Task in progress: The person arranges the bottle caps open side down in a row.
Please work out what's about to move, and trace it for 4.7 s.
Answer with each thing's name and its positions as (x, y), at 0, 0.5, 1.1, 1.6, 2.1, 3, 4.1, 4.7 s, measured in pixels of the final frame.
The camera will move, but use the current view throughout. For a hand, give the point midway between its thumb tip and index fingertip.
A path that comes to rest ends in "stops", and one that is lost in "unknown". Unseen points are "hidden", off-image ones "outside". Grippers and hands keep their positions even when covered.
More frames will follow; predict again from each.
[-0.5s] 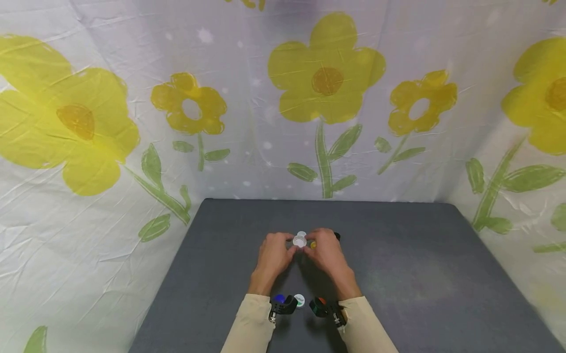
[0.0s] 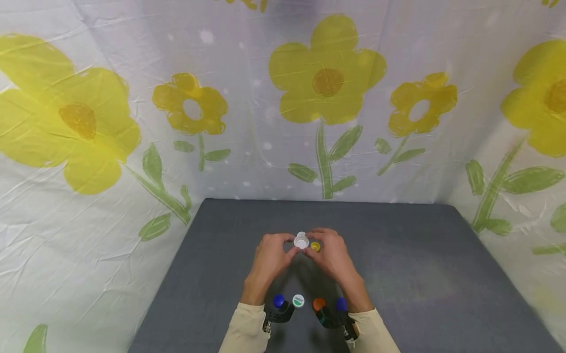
large white bottle cap: (302, 242) (303, 252) (305, 259) (304, 260) (298, 257) (300, 256) (283, 262) (282, 272)
left hand: (292, 243) (295, 255) (294, 261) (295, 261) (289, 258) (291, 257) (275, 265) (274, 273)
right hand: (300, 242) (300, 253) (302, 260) (302, 261) (300, 256) (297, 258) (281, 264) (281, 273)

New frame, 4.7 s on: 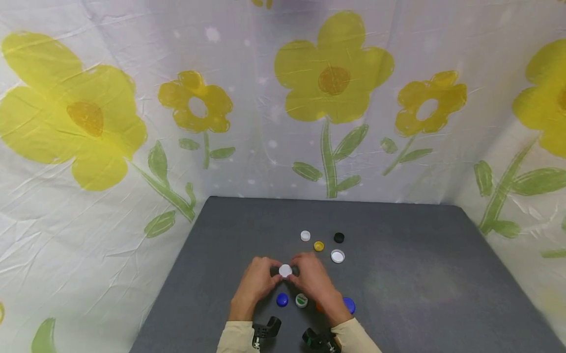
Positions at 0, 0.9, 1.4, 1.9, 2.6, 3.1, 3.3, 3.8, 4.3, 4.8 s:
left hand: (278, 272) (275, 271) (281, 252) (296, 242) (309, 243) (309, 247) (309, 246) (309, 247) (310, 245) (312, 239)
right hand: (284, 272) (284, 274) (296, 257) (314, 243) (321, 242) (319, 243) (319, 243) (317, 246) (318, 244) (318, 239)

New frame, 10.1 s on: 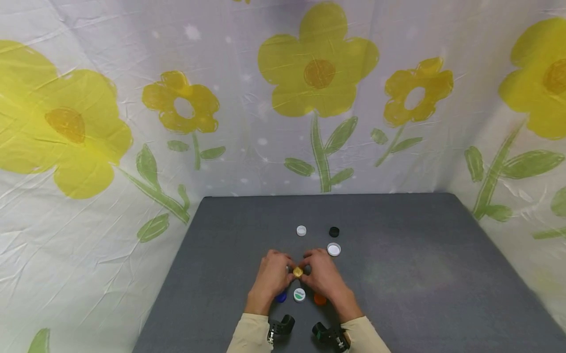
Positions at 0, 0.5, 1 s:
left hand: (290, 271) (295, 257) (316, 244)
right hand: (295, 272) (311, 256) (331, 244)

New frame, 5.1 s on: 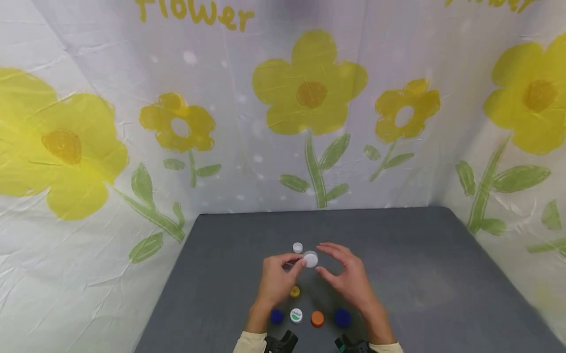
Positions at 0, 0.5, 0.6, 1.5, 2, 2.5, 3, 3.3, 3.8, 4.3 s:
white bottle cap with translucent rim: (310, 259) (310, 261) (311, 261) (313, 263) (314, 274) (313, 282) (313, 287) stops
left hand: (301, 259) (301, 261) (301, 260) (306, 264) (306, 275) (305, 282) (304, 287) (304, 290) (295, 270) (289, 247)
right hand: (312, 257) (308, 260) (309, 261) (312, 264) (312, 274) (312, 282) (311, 286) (312, 289) (312, 271) (305, 248)

